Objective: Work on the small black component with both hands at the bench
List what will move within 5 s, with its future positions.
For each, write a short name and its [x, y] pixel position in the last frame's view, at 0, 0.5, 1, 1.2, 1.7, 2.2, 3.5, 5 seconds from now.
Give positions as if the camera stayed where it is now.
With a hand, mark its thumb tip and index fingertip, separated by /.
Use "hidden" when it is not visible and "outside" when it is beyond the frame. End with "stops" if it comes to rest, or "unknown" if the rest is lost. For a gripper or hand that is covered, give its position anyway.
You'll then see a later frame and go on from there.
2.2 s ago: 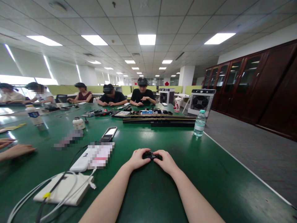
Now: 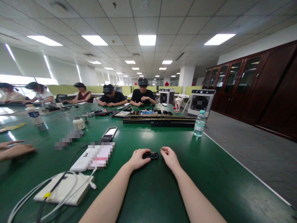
right hand: [161, 151]/[161, 149] [161, 150]/[161, 148] [161, 150]/[161, 148] [161, 150]/[161, 148] [158, 150]/[159, 146] [156, 154]/[154, 150] [155, 159]/[152, 156] [159, 158]/[155, 153]

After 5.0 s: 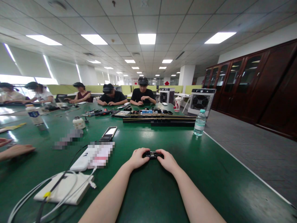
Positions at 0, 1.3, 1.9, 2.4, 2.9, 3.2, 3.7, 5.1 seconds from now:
right hand: [159, 157]/[155, 152] [158, 154]/[155, 152] [155, 160]/[152, 155] [155, 159]/[152, 156] [156, 155]/[154, 152] [157, 154]/[155, 151] [159, 152]/[157, 148] [161, 150]/[162, 150]

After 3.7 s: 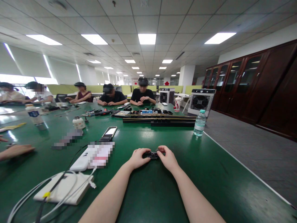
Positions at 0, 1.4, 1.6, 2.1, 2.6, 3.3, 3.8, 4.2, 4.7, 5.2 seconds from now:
right hand: [159, 152]/[157, 148] [161, 150]/[162, 150] [161, 149]/[162, 150] [161, 149]/[162, 150] [160, 149]/[160, 148] [157, 153]/[155, 149] [154, 159]/[151, 156] [157, 159]/[154, 151] [157, 158]/[155, 152] [154, 157]/[154, 148]

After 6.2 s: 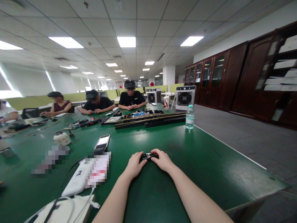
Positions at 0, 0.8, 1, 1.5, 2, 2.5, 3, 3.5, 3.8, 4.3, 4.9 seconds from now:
right hand: [152, 159]/[151, 153] [151, 162]/[148, 158] [151, 162]/[148, 158] [151, 161]/[148, 157] [154, 154]/[152, 151] [157, 150]/[157, 146] [158, 149]/[157, 146] [157, 149]/[157, 146] [156, 149]/[156, 147] [155, 149]/[156, 146] [152, 155]/[149, 151]

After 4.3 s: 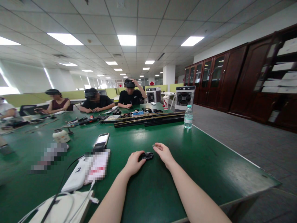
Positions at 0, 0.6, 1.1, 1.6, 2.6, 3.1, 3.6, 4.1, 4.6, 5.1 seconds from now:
right hand: [153, 147]/[154, 144] [150, 153]/[148, 149] [149, 158]/[146, 155] [149, 158]/[146, 156] [150, 159]/[147, 154] [151, 158]/[148, 154] [148, 160]/[147, 155] [149, 159]/[147, 156] [149, 158]/[147, 154] [150, 153]/[149, 150]

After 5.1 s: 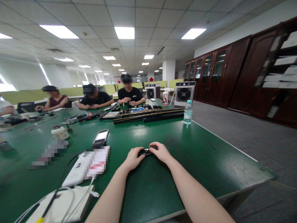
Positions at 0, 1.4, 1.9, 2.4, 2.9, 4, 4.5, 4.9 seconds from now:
right hand: [150, 149]/[149, 146] [153, 143]/[155, 141] [153, 143]/[154, 142] [152, 144]/[151, 142] [148, 154]/[145, 151] [147, 155]/[145, 152] [148, 156]/[145, 152] [150, 156]/[146, 150]

